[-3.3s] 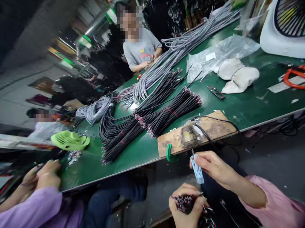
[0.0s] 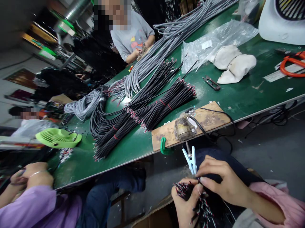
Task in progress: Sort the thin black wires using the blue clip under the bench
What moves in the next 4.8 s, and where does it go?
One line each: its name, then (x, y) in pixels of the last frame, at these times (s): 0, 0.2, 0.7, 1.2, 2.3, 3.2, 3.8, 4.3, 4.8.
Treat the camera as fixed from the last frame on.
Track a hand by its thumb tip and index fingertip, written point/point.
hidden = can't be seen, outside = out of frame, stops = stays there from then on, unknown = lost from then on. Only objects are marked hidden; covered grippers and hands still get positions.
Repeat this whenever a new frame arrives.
bundle of thin black wires: (186, 192) (188, 190) (185, 190) (190, 186) (188, 188) (182, 188) (196, 187) (189, 191) (188, 191)
left hand: (197, 183)/(192, 183) (199, 182)/(194, 182) (199, 183)/(195, 182) (201, 178)/(196, 181) (199, 180)/(195, 182) (198, 181)/(195, 182) (206, 179)/(201, 182) (200, 181)/(199, 189) (199, 182)/(198, 192)
right hand: (200, 180)/(197, 182) (198, 177)/(199, 181) (204, 175)/(206, 180) (197, 170)/(203, 180) (198, 174)/(201, 180) (200, 146)/(192, 158) (197, 172)/(201, 179) (203, 176)/(196, 176) (201, 178)/(196, 175)

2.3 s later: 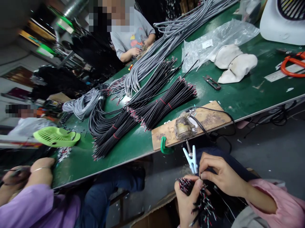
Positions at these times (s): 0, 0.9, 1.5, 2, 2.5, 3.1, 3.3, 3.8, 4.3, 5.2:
bundle of thin black wires: (188, 187) (182, 187) (196, 186) (189, 190) (189, 191) (185, 191) (185, 190) (176, 194) (180, 185) (184, 193)
left hand: (199, 179)/(195, 181) (198, 180)/(195, 182) (206, 179)/(201, 182) (200, 180)/(199, 188) (200, 181)/(198, 191) (196, 181)/(198, 189) (196, 180)/(197, 188) (189, 187)/(189, 189) (196, 178)/(195, 180) (198, 186)/(197, 188)
right hand: (198, 173)/(202, 180) (200, 145)/(193, 157) (197, 171)/(202, 178) (203, 175)/(196, 175) (202, 177)/(196, 174) (201, 173)/(201, 179) (200, 174)/(197, 177) (196, 156)/(195, 167) (193, 145)/(190, 161) (200, 171)/(202, 179)

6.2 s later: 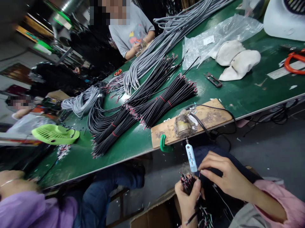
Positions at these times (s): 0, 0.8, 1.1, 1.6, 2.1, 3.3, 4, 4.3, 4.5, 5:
bundle of thin black wires: (188, 184) (188, 184) (185, 186) (177, 192) (181, 184) (182, 187) (186, 187) (190, 184) (185, 184) (187, 186)
left hand: (197, 178)/(194, 182) (199, 179)/(197, 182) (195, 179)/(194, 184) (194, 184)/(192, 184) (196, 179)/(194, 179) (196, 180)/(193, 182) (196, 178)/(196, 184) (202, 177)/(195, 178) stops
right hand: (202, 170)/(201, 176) (203, 173)/(202, 180) (201, 178)/(200, 180) (186, 147)/(187, 159) (201, 141)/(193, 155) (197, 176)/(196, 178) (194, 172)/(195, 176) (196, 171)/(199, 179) (199, 170)/(203, 178) (204, 172)/(202, 177)

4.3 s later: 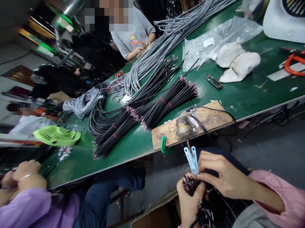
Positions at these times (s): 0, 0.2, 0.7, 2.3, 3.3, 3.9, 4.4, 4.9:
bundle of thin black wires: (191, 186) (186, 187) (188, 188) (184, 187) (181, 190) (191, 189) (186, 192) (187, 189)
left hand: (202, 180)/(196, 180) (200, 182)/(198, 188) (201, 181)/(193, 182) (197, 179)/(197, 186) (197, 179)/(195, 183) (203, 182)/(198, 183) (197, 184)/(196, 191) (202, 185)/(194, 187)
right hand: (196, 173)/(199, 182) (200, 172)/(203, 180) (205, 174)/(203, 180) (202, 175)/(200, 182) (200, 145)/(194, 161) (198, 172)/(201, 181) (201, 175)/(195, 178) (199, 184)/(199, 186)

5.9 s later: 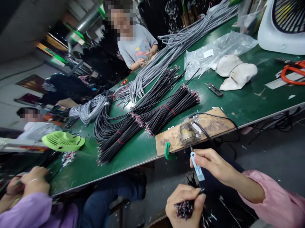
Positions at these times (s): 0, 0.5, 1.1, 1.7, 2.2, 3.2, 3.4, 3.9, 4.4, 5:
bundle of thin black wires: (185, 209) (186, 200) (198, 196) (190, 202) (191, 200) (186, 195) (185, 198) (200, 200) (191, 200) (187, 206)
left hand: (202, 191)/(202, 196) (202, 184)/(203, 189) (211, 188)/(205, 194) (202, 190)/(203, 198) (204, 190)/(202, 201) (203, 184)/(202, 191) (202, 186)/(200, 191) (210, 192)/(199, 189) (205, 192)/(204, 200) (203, 194)/(201, 196)
right hand: (192, 157)/(194, 170) (203, 150)/(193, 161) (200, 184)/(204, 191) (205, 180)/(204, 185) (202, 185)/(207, 191) (199, 151)/(191, 171) (205, 148)/(198, 164) (199, 190)/(199, 192) (204, 191)/(203, 191) (198, 161)/(200, 168)

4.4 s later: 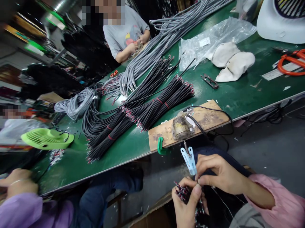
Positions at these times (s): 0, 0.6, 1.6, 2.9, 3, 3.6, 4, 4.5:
bundle of thin black wires: (184, 194) (179, 199) (183, 192) (188, 194) (187, 197) (184, 194) (185, 198) (177, 202)
right hand: (197, 184)/(196, 185) (191, 155)/(194, 162) (199, 166)/(201, 170) (198, 180)/(201, 186) (198, 181)/(200, 186) (206, 182)/(196, 180) (204, 178)/(199, 185) (184, 148)/(188, 160)

